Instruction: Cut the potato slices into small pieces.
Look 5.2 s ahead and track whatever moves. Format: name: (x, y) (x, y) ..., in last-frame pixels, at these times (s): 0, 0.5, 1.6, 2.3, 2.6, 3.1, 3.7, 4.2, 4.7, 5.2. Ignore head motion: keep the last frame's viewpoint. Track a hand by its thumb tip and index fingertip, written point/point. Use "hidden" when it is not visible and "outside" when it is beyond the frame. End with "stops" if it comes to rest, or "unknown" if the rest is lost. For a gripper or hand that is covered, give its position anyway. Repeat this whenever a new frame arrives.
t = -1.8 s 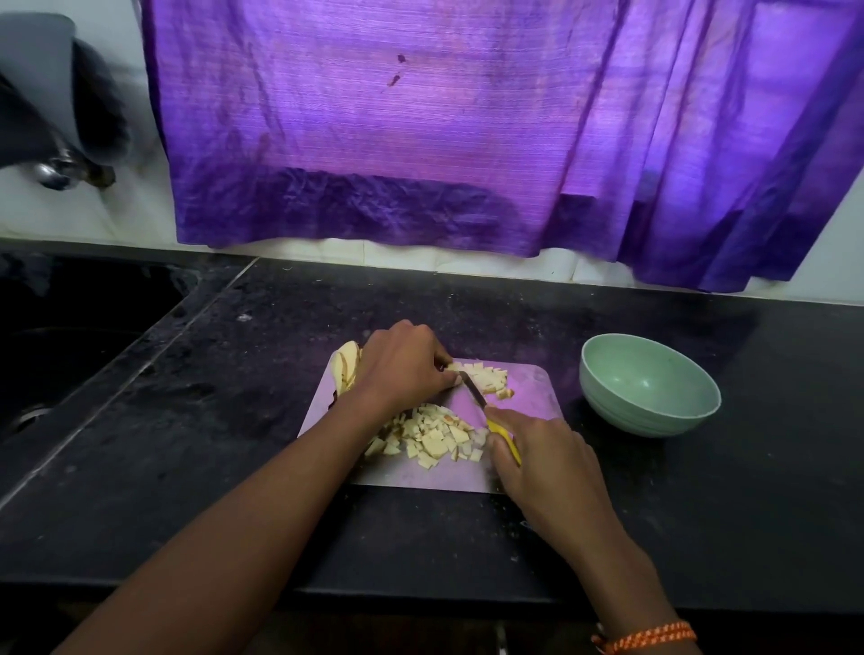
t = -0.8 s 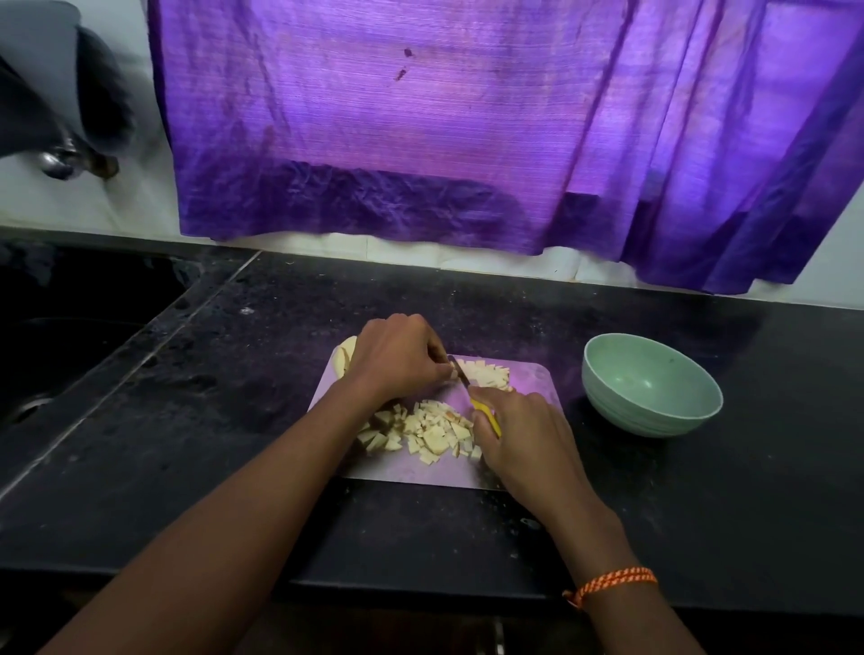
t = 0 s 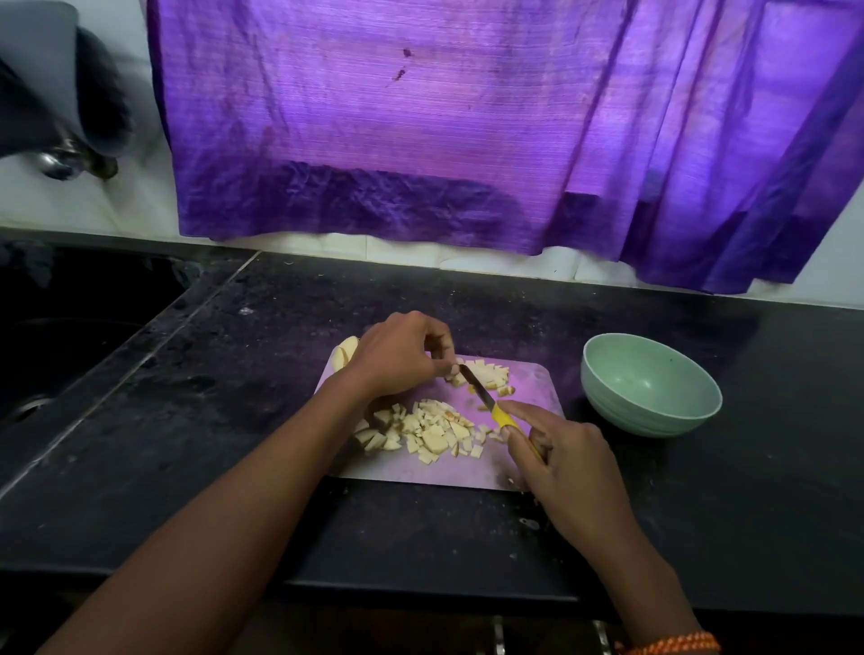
yellow-handled knife: (497, 411) (533, 391) (488, 417) (508, 404) (512, 389) (511, 392) (517, 390) (526, 386) (513, 399) (500, 388)
small batch of diced potato: (483, 374) (483, 374) (439, 406) hidden hidden hidden hidden hidden hidden hidden
narrow potato slice: (339, 358) (339, 358) (339, 358) (339, 358) (339, 358) (339, 358) (347, 358) (473, 395) (478, 391) (479, 382)
left hand: (454, 368)/(447, 368) (460, 365)/(455, 365) (422, 346)/(443, 370) (447, 379)/(445, 375) (414, 337)/(416, 341) (347, 338)/(349, 338) (349, 330)/(360, 317) (465, 364)/(479, 344) (480, 381)/(471, 364) (482, 371)/(473, 353)
right hand: (510, 428)/(502, 395) (541, 408)/(538, 383) (519, 427)/(503, 410) (554, 403)/(541, 387) (552, 402)/(532, 384) (545, 400)/(522, 388) (553, 401)/(530, 386) (562, 396)/(543, 380) (520, 417)/(517, 399) (504, 396)/(502, 366)

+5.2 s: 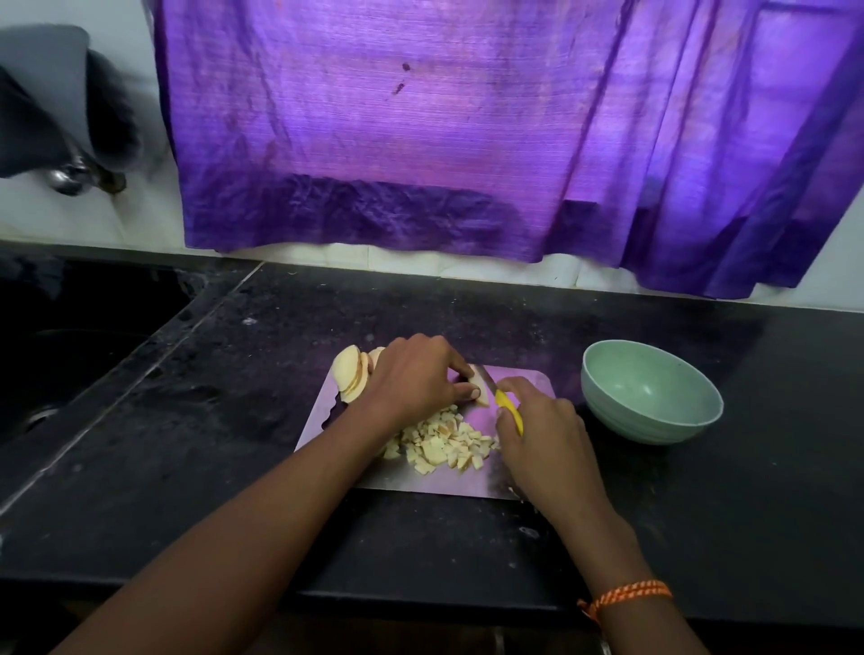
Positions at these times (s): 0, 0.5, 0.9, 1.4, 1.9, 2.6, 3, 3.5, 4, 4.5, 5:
yellow-handled knife: (499, 396) (497, 396) (495, 398) (492, 401) (506, 435) (527, 424) (494, 399) (494, 408) (520, 454) (528, 409) (532, 417)
left hand: (483, 379)/(473, 361) (483, 380)/(475, 364) (481, 380)/(474, 365) (480, 381)/(473, 366) (481, 377)/(470, 360) (478, 371)/(469, 357) (476, 371)/(474, 358) (478, 375)/(474, 365) (480, 373)/(474, 362) (469, 380)/(495, 374) (485, 375)/(477, 372)
right hand: (504, 403)/(501, 373) (504, 397)/(504, 374) (501, 397)/(498, 379) (494, 402)/(490, 386) (503, 438)/(502, 405) (532, 438)/(526, 406) (500, 404)/(493, 381) (494, 411)/(491, 394) (517, 466)/(513, 434) (534, 424)/(531, 393) (535, 428)/(535, 396)

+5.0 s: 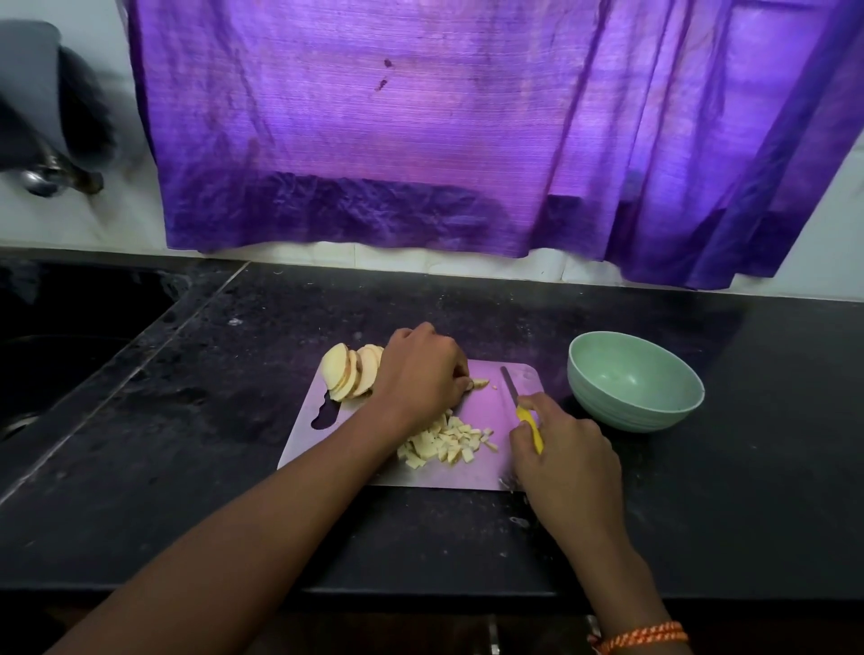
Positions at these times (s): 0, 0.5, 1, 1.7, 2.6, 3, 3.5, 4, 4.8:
yellow-handled knife: (520, 409) (499, 415) (510, 428) (494, 413) (484, 412) (507, 429) (478, 410) (499, 424) (484, 419)
left hand: (473, 370)/(465, 367) (471, 371)/(463, 365) (473, 367)/(464, 362) (466, 367)/(455, 363) (459, 365)/(449, 362) (462, 366)/(449, 362) (444, 358)/(440, 359) (456, 365)/(443, 364) (446, 365)/(436, 363)
right hand: (523, 420)/(522, 389) (501, 418)/(498, 384) (509, 434)/(507, 403) (495, 417)/(491, 393) (490, 414)/(484, 388) (507, 435)/(503, 402) (484, 415)/(480, 383) (506, 437)/(498, 405) (489, 429)/(482, 399)

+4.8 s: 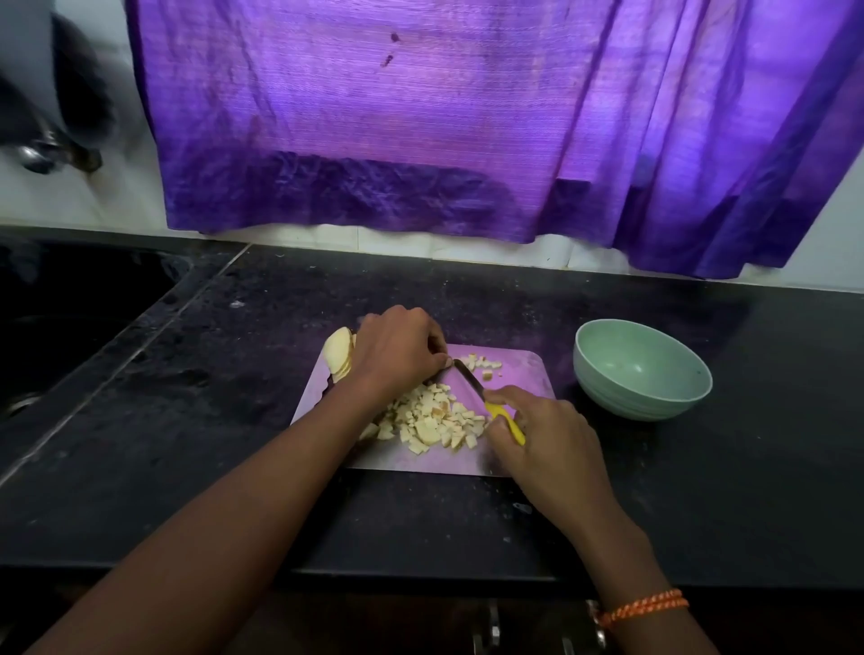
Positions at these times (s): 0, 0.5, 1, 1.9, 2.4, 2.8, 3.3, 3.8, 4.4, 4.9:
yellow-handled knife: (489, 405) (531, 388) (515, 391) (486, 409) (513, 387) (510, 395) (511, 391) (511, 391) (529, 379) (530, 382)
narrow potato slice: (474, 365) (475, 364) (465, 374) (429, 390) hidden hidden hidden hidden hidden hidden
wide oval potato slice: (337, 348) (337, 348) (337, 348) (337, 348) (337, 348) (337, 348) (339, 351) (340, 353) (441, 328) (480, 387)
left hand: (451, 351)/(441, 349) (457, 333)/(462, 337) (436, 346)/(460, 350) (462, 361)/(465, 363) (423, 344)/(440, 346) (404, 353)/(439, 374) (393, 326)/(422, 337) (349, 327)/(342, 335) (419, 310)/(438, 295) (473, 378)/(478, 364)
right hand: (494, 415)/(488, 385) (539, 396)/(535, 377) (534, 392)/(528, 389) (509, 411)/(491, 407) (537, 395)/(523, 382) (529, 399)/(520, 387) (530, 397)/(521, 385) (537, 394)/(523, 382) (557, 383)/(544, 376) (557, 388)/(544, 379)

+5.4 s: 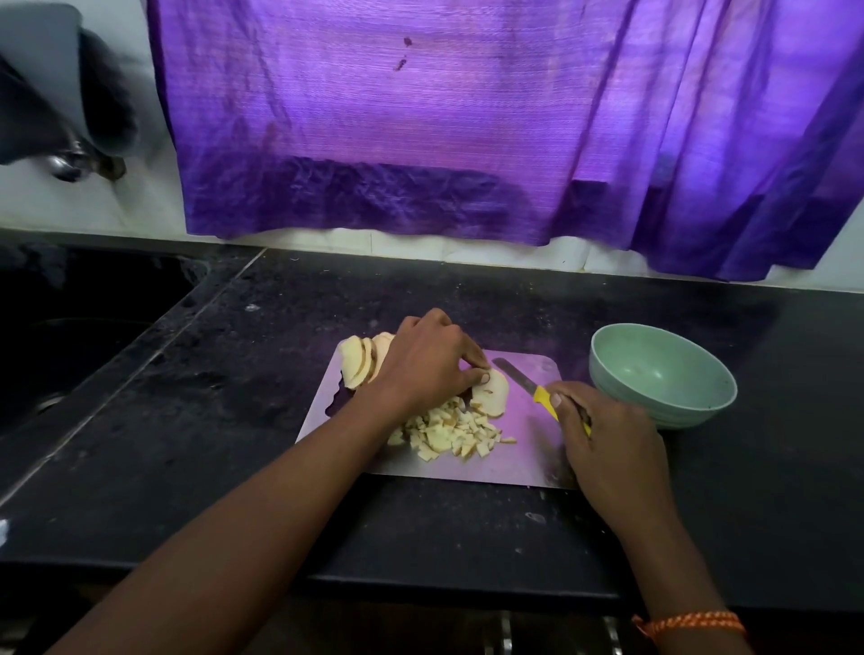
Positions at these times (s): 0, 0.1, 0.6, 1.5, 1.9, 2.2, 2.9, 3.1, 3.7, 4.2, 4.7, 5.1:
yellow-handled knife: (537, 393) (538, 393) (536, 394) (533, 396) (526, 404) (518, 385) (515, 396) (526, 421) (513, 391) (505, 390) (525, 444) (518, 394)
wide oval potato slice: (490, 393) (490, 393) (491, 393) (491, 380) (486, 373) stops
left hand: (489, 366)/(486, 353) (493, 368)/(486, 355) (469, 386)/(488, 371) (475, 376)/(493, 378) (491, 379)/(475, 352) (491, 381)/(473, 355) (490, 383)/(474, 355) (489, 382)/(473, 355) stops
right hand: (564, 397)/(554, 389) (563, 396)/(553, 388) (565, 397)/(552, 390) (548, 408)/(541, 387) (529, 417)/(526, 395) (522, 395)/(520, 368) (518, 398)/(513, 376) (522, 424)/(519, 398) (519, 395)/(515, 363) (508, 389)/(505, 373) (522, 447)/(522, 408) (523, 405)/(523, 371)

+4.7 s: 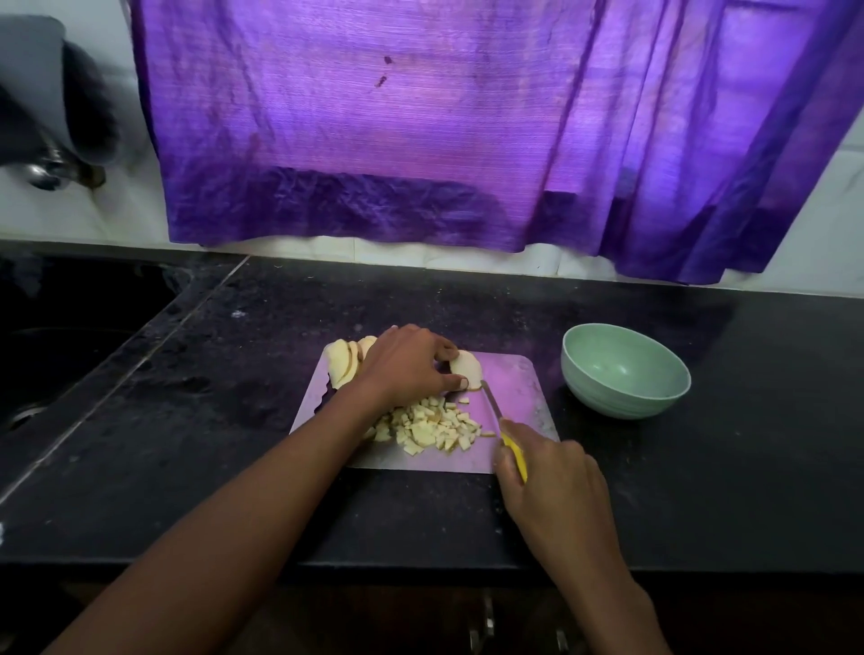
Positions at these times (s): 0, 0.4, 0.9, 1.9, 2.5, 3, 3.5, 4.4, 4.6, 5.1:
yellow-handled knife: (504, 435) (497, 389) (481, 384) (499, 393) (480, 381) (479, 385) (510, 434) (478, 379) (476, 380) (480, 399)
right hand: (501, 437)/(500, 402) (502, 399)/(501, 368) (480, 385)/(480, 365) (502, 404)/(503, 374) (481, 382)/(480, 364) (478, 386)/(476, 364) (508, 445)/(505, 412) (480, 380)/(478, 361) (478, 380)/(477, 359) (478, 397)/(474, 377)

